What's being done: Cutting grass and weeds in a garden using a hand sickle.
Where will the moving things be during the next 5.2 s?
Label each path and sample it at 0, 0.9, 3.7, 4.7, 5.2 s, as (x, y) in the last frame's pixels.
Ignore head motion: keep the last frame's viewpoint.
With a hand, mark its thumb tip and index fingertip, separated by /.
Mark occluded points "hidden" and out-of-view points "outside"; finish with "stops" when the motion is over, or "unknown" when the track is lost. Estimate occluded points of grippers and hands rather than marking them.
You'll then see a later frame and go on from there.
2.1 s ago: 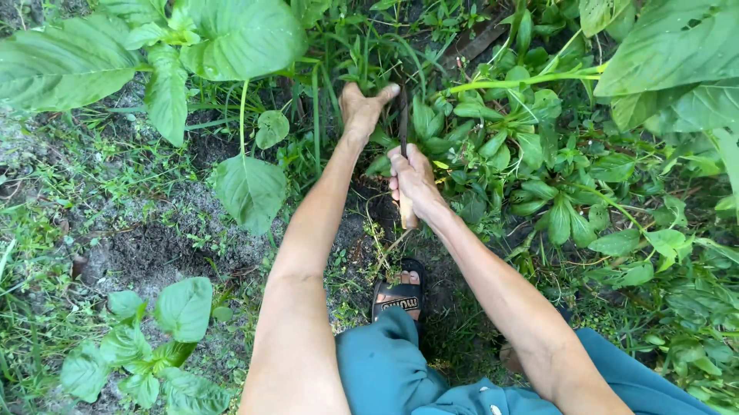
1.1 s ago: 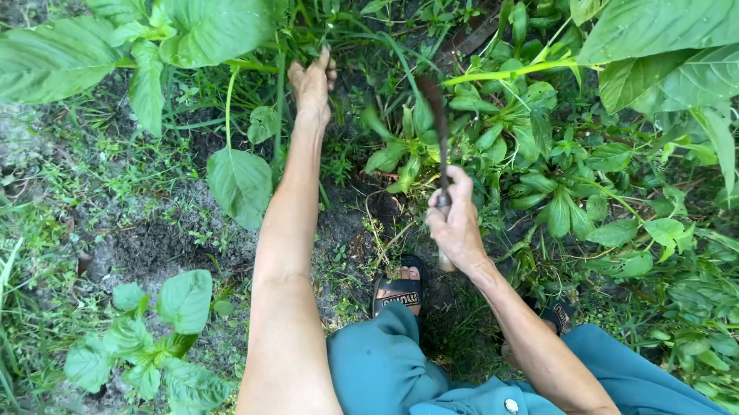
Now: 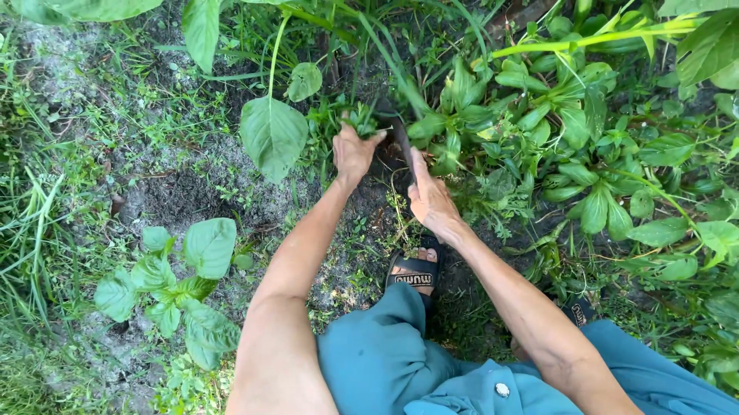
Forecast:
curved sickle with wooden handle: (405, 150) (365, 143) (384, 142) (402, 167) (364, 95)
bunch of grass and weeds: (352, 118) (325, 70) (321, 56) (352, 74) (318, 97)
left hand: (386, 136)/(355, 130) (338, 89)/(327, 82) (311, 73)/(297, 70) (355, 98)/(357, 89) (314, 120)/(312, 103)
right hand: (415, 187)/(416, 146) (360, 158)/(365, 131) (406, 204)/(402, 159) (418, 208)/(416, 167) (380, 148)/(381, 112)

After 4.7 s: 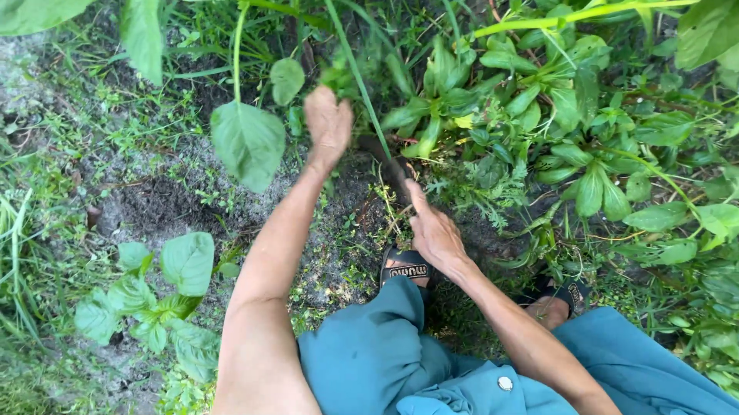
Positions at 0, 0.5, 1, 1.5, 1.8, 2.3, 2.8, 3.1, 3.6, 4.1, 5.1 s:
curved sickle with wooden handle: (396, 175) (350, 102) (401, 156) (547, 96) (549, 78) (576, 76) (556, 67) (517, 29) (441, 34) (474, 50) outside
bunch of grass and weeds: (338, 78) (306, 103) (375, 3) outside outside outside outside outside outside outside (511, 70)
tall broad-leaved plant with long green stem: (629, 6) (629, 6) (629, 6) (629, 6) (629, 6) (629, 6) (629, 6) (629, 6) (629, 6) (629, 6) (644, 97)
left hand: (343, 103)/(345, 93) (303, 127)/(300, 109) (384, 34)/(384, 5) (425, 28)/(422, 27) (425, 6)/outside (382, 6)/(375, 9) outside outside outside/(392, 1) (420, 14)/(415, 3) (503, 82)/(510, 78)
right hand: (415, 216)/(410, 174) (371, 157)/(370, 119) (430, 195)/(415, 150) (544, 163)/(568, 120) (541, 152)/(570, 107) (555, 150)/(589, 102) (536, 152)/(573, 94) (499, 103)/(526, 56) (446, 106)/(452, 30) (468, 99)/(475, 68) (698, 160)/(707, 142)

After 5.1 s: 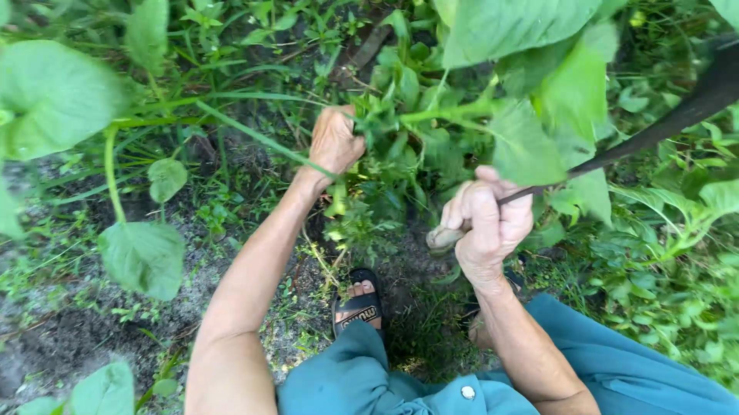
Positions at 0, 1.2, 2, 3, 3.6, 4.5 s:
curved sickle with wooden handle: (624, 150) (709, 202) (566, 157) (414, 111) (387, 193) (457, 130)
bunch of grass and weeds: (369, 121) (405, 115) (267, 76) (282, 79) (326, 94) (384, 112)
tall broad-leaved plant with long green stem: (520, 104) (601, 121) (163, 19) outside (392, 56) (532, 19)
left hand: (366, 132)/(370, 127) (419, 121)/(409, 109) (284, 71)/(307, 88) (306, 75)/(319, 92) (357, 113)/(352, 108) (374, 125)/(370, 106)
right hand: (481, 187)/(482, 170) (609, 194)/(615, 192) (492, 167)/(502, 160) (393, 186)/(393, 177) (409, 219)/(399, 213) (440, 182)/(425, 183)

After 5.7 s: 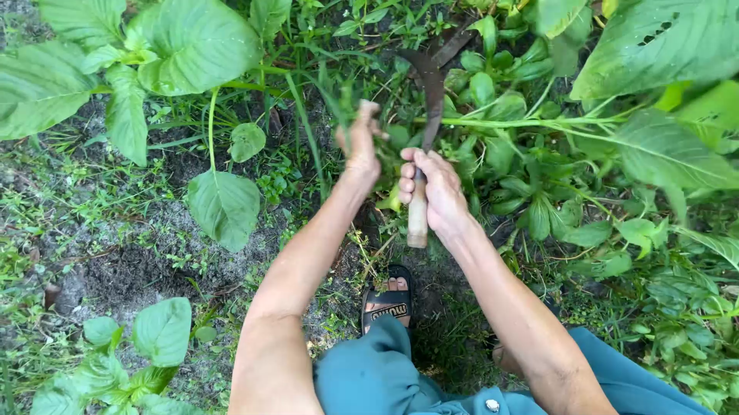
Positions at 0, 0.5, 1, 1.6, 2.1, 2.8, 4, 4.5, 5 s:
curved sickle with wooden handle: (433, 121) (413, 111) (399, 128) (422, 183) (417, 168) (376, 130) (416, 156) (368, 123) (399, 128)
bunch of grass and weeds: (344, 104) (328, 71) (363, 53) (346, 34) (307, 84) (331, 56) (322, 76) (319, 49) (347, 92)
left hand: (371, 96)/(367, 108) (353, 76)/(332, 81) (381, 68)/(361, 68) (356, 51)/(354, 56) (335, 87)/(335, 87) (352, 72)/(335, 82) (343, 91)/(341, 91) (346, 63)/(331, 64) (351, 131)/(348, 120)
right hand: (418, 150)/(407, 152) (394, 141)/(387, 139) (394, 149)/(382, 151) (416, 220)/(408, 223) (413, 203)/(423, 160) (385, 158)/(380, 119) (413, 206)/(418, 172) (373, 144)/(378, 116) (398, 168)/(408, 133)

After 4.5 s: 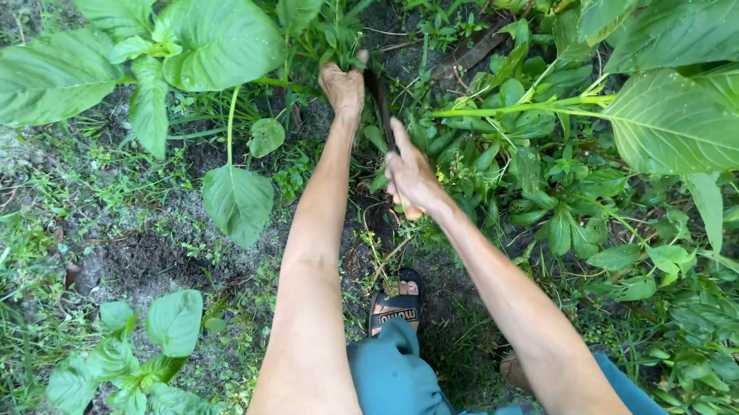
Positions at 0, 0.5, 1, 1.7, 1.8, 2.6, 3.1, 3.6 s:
curved sickle with wooden handle: (387, 124) (420, 132) (397, 131) (388, 132) (385, 139) (424, 168) (284, 134) (370, 60)
bunch of grass and weeds: (339, 44) (366, 91) (319, 58) (373, 79) (366, 77) (327, 50) (353, 84) (348, 101)
left hand: (366, 60)/(351, 60) (367, 130)/(365, 119) (335, 70)/(326, 75) (354, 99)/(358, 80) (347, 99)/(351, 79) (332, 71)/(335, 80) (357, 113)/(360, 107) (342, 132)/(344, 123)
right hand: (391, 146)/(398, 118) (415, 173)/(428, 138) (399, 181)/(405, 137) (388, 172)/(400, 128) (388, 173)/(394, 132) (437, 234)/(441, 191) (352, 150)/(315, 129) (388, 103)/(379, 62)

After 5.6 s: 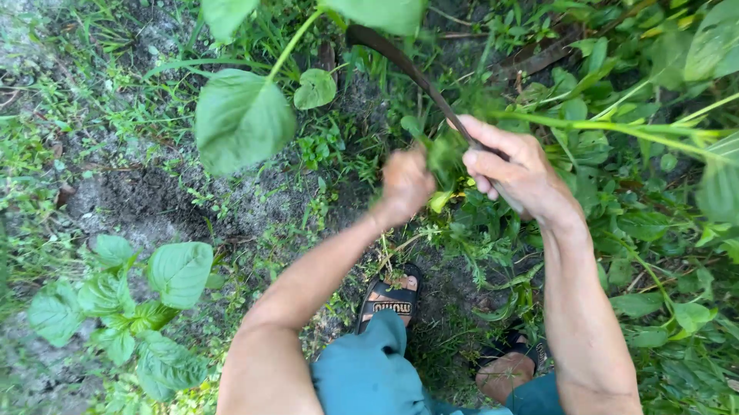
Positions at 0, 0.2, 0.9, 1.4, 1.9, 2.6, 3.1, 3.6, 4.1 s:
curved sickle with wooden handle: (433, 95) (457, 123) (462, 133) (427, 113) (421, 118) (416, 113) (435, 191) (401, 129) (448, 202)
bunch of grass and weeds: (445, 156) (432, 143) (404, 93) (362, 67) (362, 39) (371, 45) (350, 29) (352, 35) (375, 43)
left hand: (423, 165)/(429, 156) (417, 167)/(419, 150) (404, 126)/(403, 119) (374, 84)/(374, 80) (359, 45)/(358, 50) (388, 48)/(375, 69) (356, 40)/(360, 56) (359, 46)/(369, 64) (390, 73)/(389, 60)
right hand: (469, 160)/(459, 119) (480, 194)/(474, 153) (457, 191)/(461, 162) (421, 149)/(410, 140) (423, 150)/(418, 143) (429, 149)/(423, 144) (449, 226)/(447, 207) (418, 170)/(411, 153) (454, 235)/(450, 222)

